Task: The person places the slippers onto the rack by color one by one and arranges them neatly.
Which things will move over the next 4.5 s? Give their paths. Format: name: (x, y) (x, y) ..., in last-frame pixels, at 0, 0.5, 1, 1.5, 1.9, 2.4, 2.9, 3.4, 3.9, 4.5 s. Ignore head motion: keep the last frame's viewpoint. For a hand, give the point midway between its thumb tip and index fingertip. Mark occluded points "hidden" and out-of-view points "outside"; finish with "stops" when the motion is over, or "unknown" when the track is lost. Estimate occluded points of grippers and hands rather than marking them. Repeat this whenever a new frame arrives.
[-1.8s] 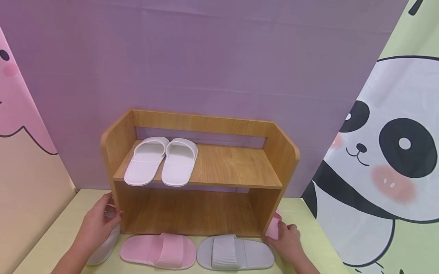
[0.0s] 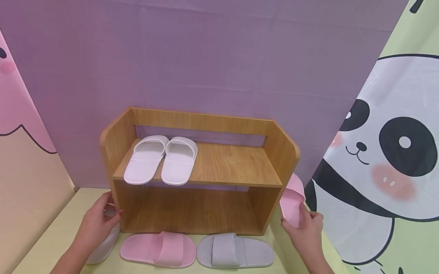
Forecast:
pink slipper: (292, 201) (302, 188) (311, 177) (319, 168) (319, 162) (306, 156) (287, 155) (272, 155) (255, 159) (250, 161)
right hand: (297, 209) (306, 198) (314, 190) (321, 183) (321, 177) (311, 173) (294, 171) (280, 171) (265, 172) (260, 174)

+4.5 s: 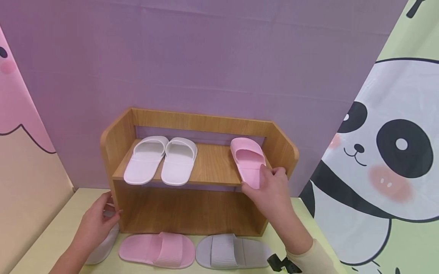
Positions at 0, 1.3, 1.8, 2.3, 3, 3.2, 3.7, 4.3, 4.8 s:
right hand: (260, 175) (259, 176) (259, 175) (271, 175) (288, 193) (286, 196) (282, 201) (278, 200) (277, 201)

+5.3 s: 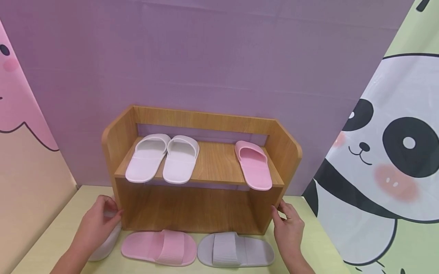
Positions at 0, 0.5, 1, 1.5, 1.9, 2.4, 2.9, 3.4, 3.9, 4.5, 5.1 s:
pink slipper: (160, 248) (160, 248) (160, 248) (160, 248) (159, 248) (160, 250) (157, 254) (156, 250) (165, 239) (176, 231) (186, 228)
left hand: (132, 207) (147, 227) (161, 239) (162, 242) (161, 244) (157, 250) (156, 254) (150, 249) (158, 239) (169, 236) (180, 235)

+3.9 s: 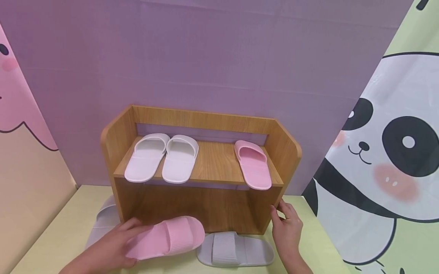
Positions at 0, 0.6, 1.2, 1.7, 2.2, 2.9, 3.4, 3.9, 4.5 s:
pink slipper: (165, 239) (175, 230) (186, 228) (196, 222) (203, 209) (207, 174) (216, 155) (221, 150) (220, 155)
left hand: (157, 239) (168, 236) (179, 234) (189, 232) (195, 221) (205, 193) (217, 174) (223, 167) (225, 170)

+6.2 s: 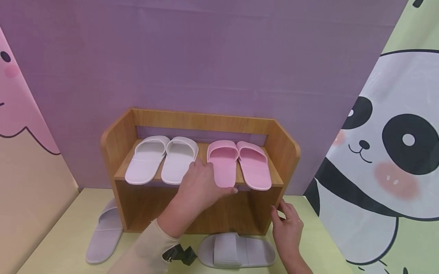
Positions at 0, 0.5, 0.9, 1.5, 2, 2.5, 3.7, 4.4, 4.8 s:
left hand: (232, 180) (233, 179) (232, 179) (231, 179) (219, 189) (201, 198) (143, 215) (130, 226) (122, 230)

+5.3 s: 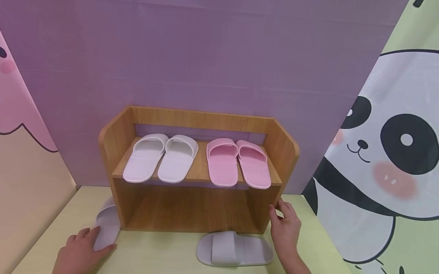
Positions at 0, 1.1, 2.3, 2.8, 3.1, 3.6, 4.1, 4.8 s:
light gray slipper: (106, 228) (105, 225) (89, 192) (85, 184) (83, 178) (79, 172) (76, 168) (73, 165)
left hand: (120, 233) (116, 231) (103, 211) (101, 206) (100, 200) (97, 195) (94, 193) (91, 191)

